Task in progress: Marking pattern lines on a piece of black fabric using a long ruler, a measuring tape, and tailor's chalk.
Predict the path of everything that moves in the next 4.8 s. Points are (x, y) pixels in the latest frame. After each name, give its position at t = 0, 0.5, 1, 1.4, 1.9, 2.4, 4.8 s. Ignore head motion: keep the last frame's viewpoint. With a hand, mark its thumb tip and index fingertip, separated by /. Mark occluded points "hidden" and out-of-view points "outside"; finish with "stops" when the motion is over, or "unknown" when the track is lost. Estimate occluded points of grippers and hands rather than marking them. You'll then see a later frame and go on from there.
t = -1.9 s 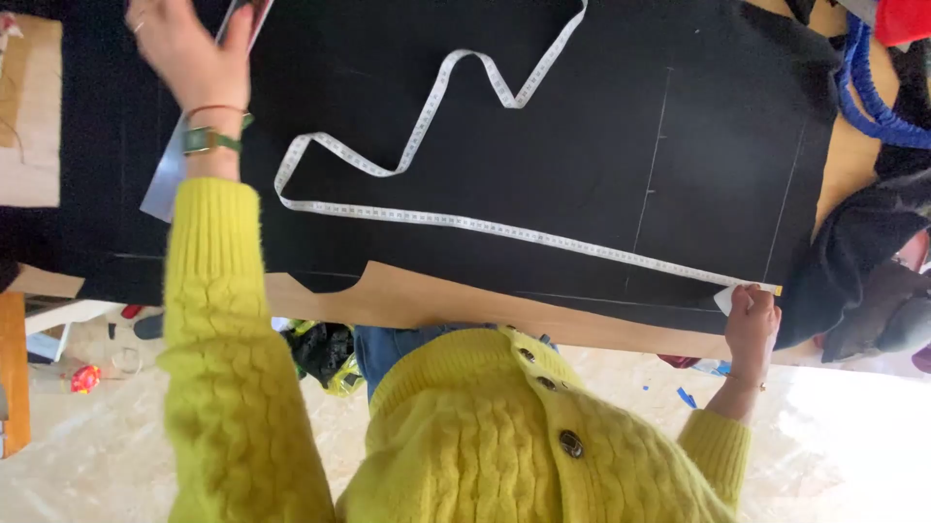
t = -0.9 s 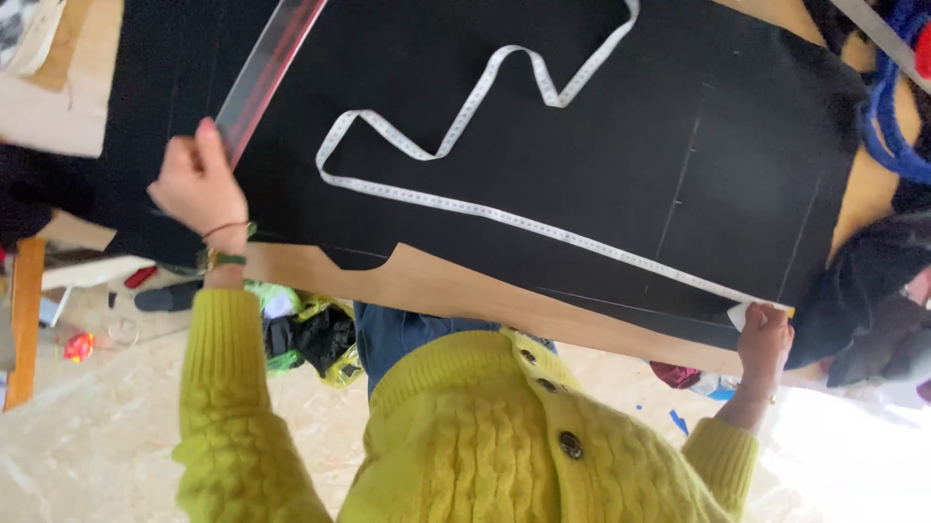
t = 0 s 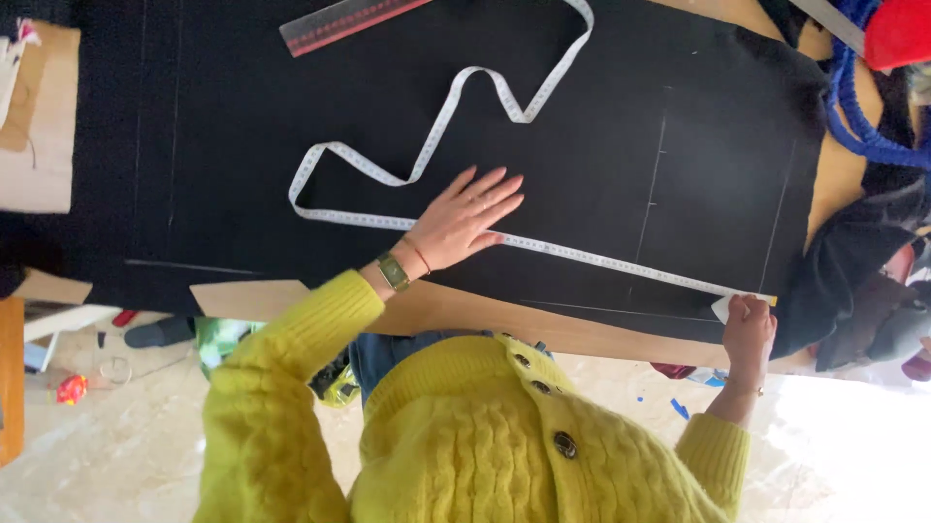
white measuring tape: (308, 214) (154, 217) (129, 232) (130, 225) (102, 263) (113, 259) (363, 232)
white tailor's chalk: (723, 309) (725, 311) (729, 307) (728, 305) (736, 305) (738, 303) (752, 310)
left hand: (506, 236)/(524, 195) (153, 173)/(112, 133) (120, 139)/(104, 140) (409, 282)/(394, 233) (172, 245)/(159, 221) (184, 219)/(156, 226) (149, 205)/(137, 205)
right hand: (740, 298)/(741, 300) (741, 300)/(745, 301) (742, 293)/(746, 295) (742, 290)/(747, 293) (747, 292)/(750, 293) (748, 287)/(755, 292) (767, 305)/(758, 316)

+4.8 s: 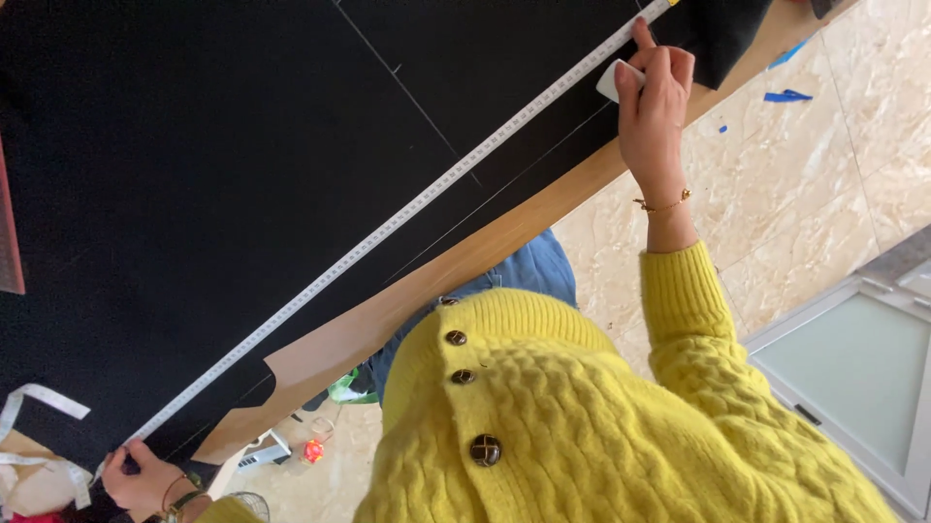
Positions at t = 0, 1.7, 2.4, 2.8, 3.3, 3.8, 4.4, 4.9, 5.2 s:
white measuring tape: (182, 400) (10, 307) (98, 288) (32, 269) (29, 253) (18, 237) (56, 232) (61, 224) (48, 228)
white tailor's chalk: (615, 81) outside outside outside outside outside outside outside outside
left hand: (127, 439)/(121, 445) outside (17, 356)/(12, 368) (16, 352)/(13, 361) unknown
right hand: (623, 63)/(631, 78) outside unknown

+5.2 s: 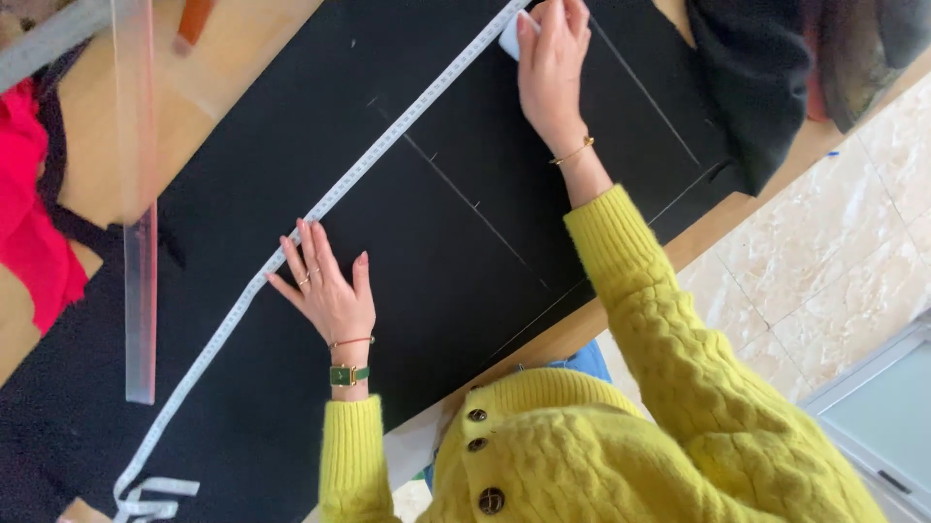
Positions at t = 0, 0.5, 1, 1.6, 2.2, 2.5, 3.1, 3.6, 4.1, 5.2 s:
long clear ruler with red edge: (140, 196) (140, 196) (140, 196) (140, 196) (140, 196) (140, 196) (140, 196) (123, 278) outside outside
white measuring tape: (196, 370) (182, 378) (191, 375) (196, 368) (159, 410) (166, 410) (191, 350) (189, 344) (144, 397) (114, 422)
white tailor's chalk: (515, 36) (514, 35) (516, 36) (516, 36) (401, 178) (392, 180) (395, 179) (382, 190) (368, 203) (379, 186)
left hand: (362, 252)/(314, 224) (356, 247)/(309, 219) (360, 248)/(310, 221) (361, 247)/(312, 220) (361, 249)/(312, 222) (364, 246)/(312, 222) (236, 364)/(182, 358) (216, 358)/(159, 353) (82, 400)/(46, 407) (120, 453)/(71, 462)
right hand: (527, 15)/(529, 26) (526, 16)/(527, 24) (525, 18)/outside (527, 16)/(532, 9) (398, 171)/(413, 176) (390, 172)/(385, 161) (391, 166)/(403, 169) (376, 177)/(385, 178) (359, 194)/(373, 188) (373, 174)/(385, 172)

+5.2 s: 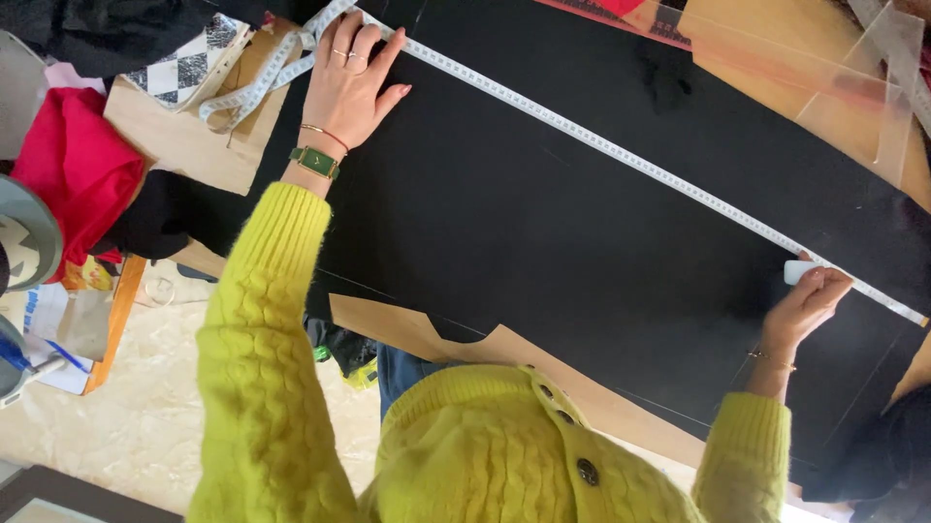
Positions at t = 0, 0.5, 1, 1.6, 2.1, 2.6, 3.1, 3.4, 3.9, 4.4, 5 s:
white measuring tape: (451, 67) (446, 58) (464, 68) (466, 59) (549, 86) (576, 101) (597, 115) (598, 115) (584, 108) (453, 59) (445, 59)
white tailor's chalk: (799, 272) (798, 270) (798, 270) (810, 273) (848, 297) (832, 292) (850, 302) (849, 302) (847, 301) (829, 293) (816, 221)
left hand: (408, 80)/(401, 32) (410, 75)/(382, 16) (483, 141)/(480, 82) (461, 109)/(459, 57) (483, 113)/(465, 60) (467, 107)/(457, 60) (478, 115)/(461, 64) (481, 115)/(463, 66) (474, 112)/(456, 64) (448, 94)/(444, 53) (450, 99)/(436, 49)
right hand: (826, 271)/(819, 275) (826, 269)/(818, 275) (825, 269)/(819, 272) (838, 278)/(824, 275) (874, 304)/(857, 299) (853, 293)/(834, 295) (868, 305)/(850, 305) (867, 303)/(851, 306) (865, 305)/(863, 289) (855, 294)/(845, 298) (837, 218)/(835, 224)

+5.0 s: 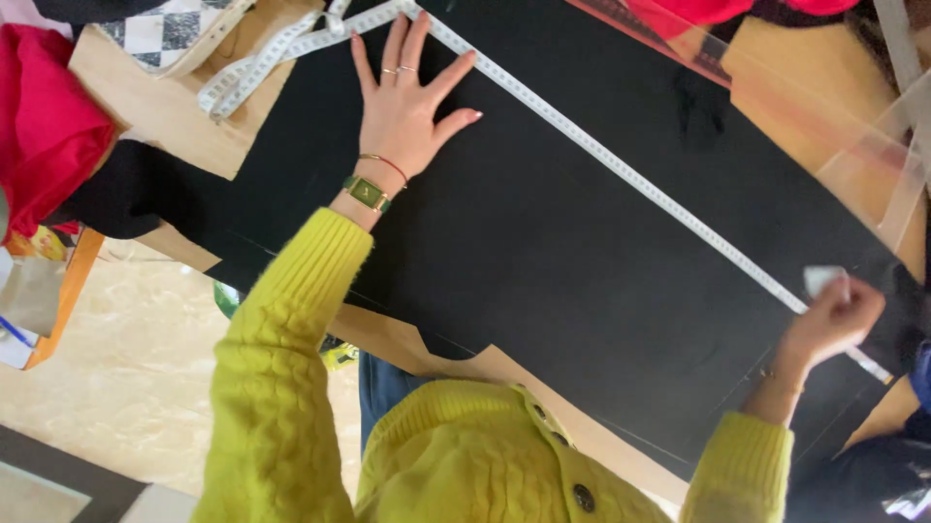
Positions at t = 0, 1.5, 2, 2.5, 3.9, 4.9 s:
long clear ruler with red edge: (720, 65) (720, 65) (720, 65) (720, 65) (329, 209) (329, 201)
white measuring tape: (480, 62) (489, 70) (496, 75) (693, 255) (665, 281) (665, 281)
white tailor's chalk: (823, 282) outside (640, 162) (827, 294) (563, 237) (522, 252)
left hand: (480, 109)/(474, 52) (490, 118)/(475, 48) (485, 118)/(469, 57) (670, 256)/(671, 262) (265, 321)/(259, 320) (258, 304)/(251, 305)
right hand: (844, 282)/(841, 288) outside (659, 142)/(651, 152) (867, 289)/(838, 304) (586, 224)/(579, 234) (539, 238)/(531, 240)

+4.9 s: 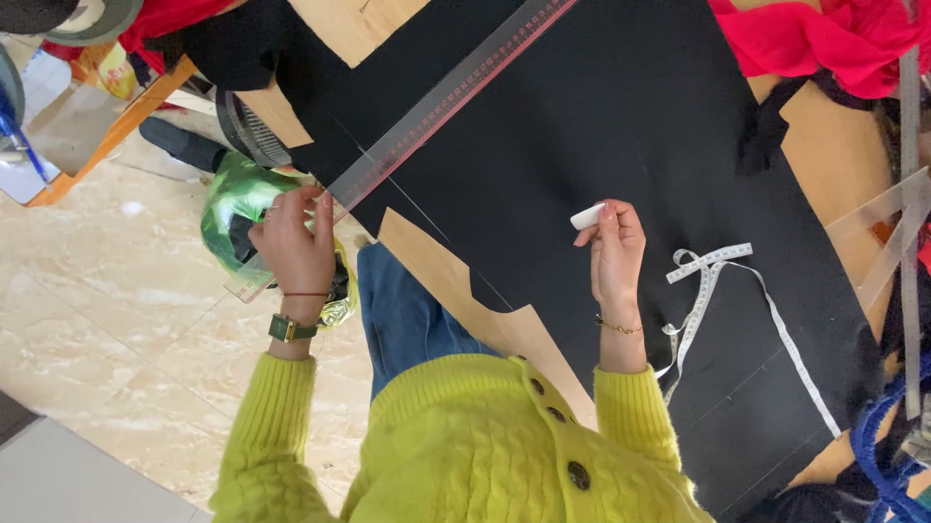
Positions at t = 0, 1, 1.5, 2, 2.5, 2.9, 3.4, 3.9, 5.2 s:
long clear ruler with red edge: (429, 116) (426, 118) (424, 117) (425, 119) (428, 117) (428, 118) (425, 120) (424, 120) (463, 100)
white tailor's chalk: (588, 216) (586, 217) (585, 217) (583, 218) (584, 218) (584, 218) (583, 217) (583, 217) (571, 187)
left hand: (327, 194)/(319, 194) (328, 194)/(322, 194) (328, 192)/(321, 194) (330, 195)/(323, 195) (331, 194)/(322, 194) (332, 194)/(322, 195) (331, 195)/(322, 195) (331, 195)/(323, 195) (484, 71)/(499, 46)
right hand: (610, 206)/(599, 208) (608, 207)/(598, 209) (607, 207)/(597, 208) (605, 207)/(596, 209) (605, 208)/(597, 210) (605, 207)/(596, 209) (605, 207)/(596, 208) (605, 206)/(596, 207) (584, 179)/(580, 183)

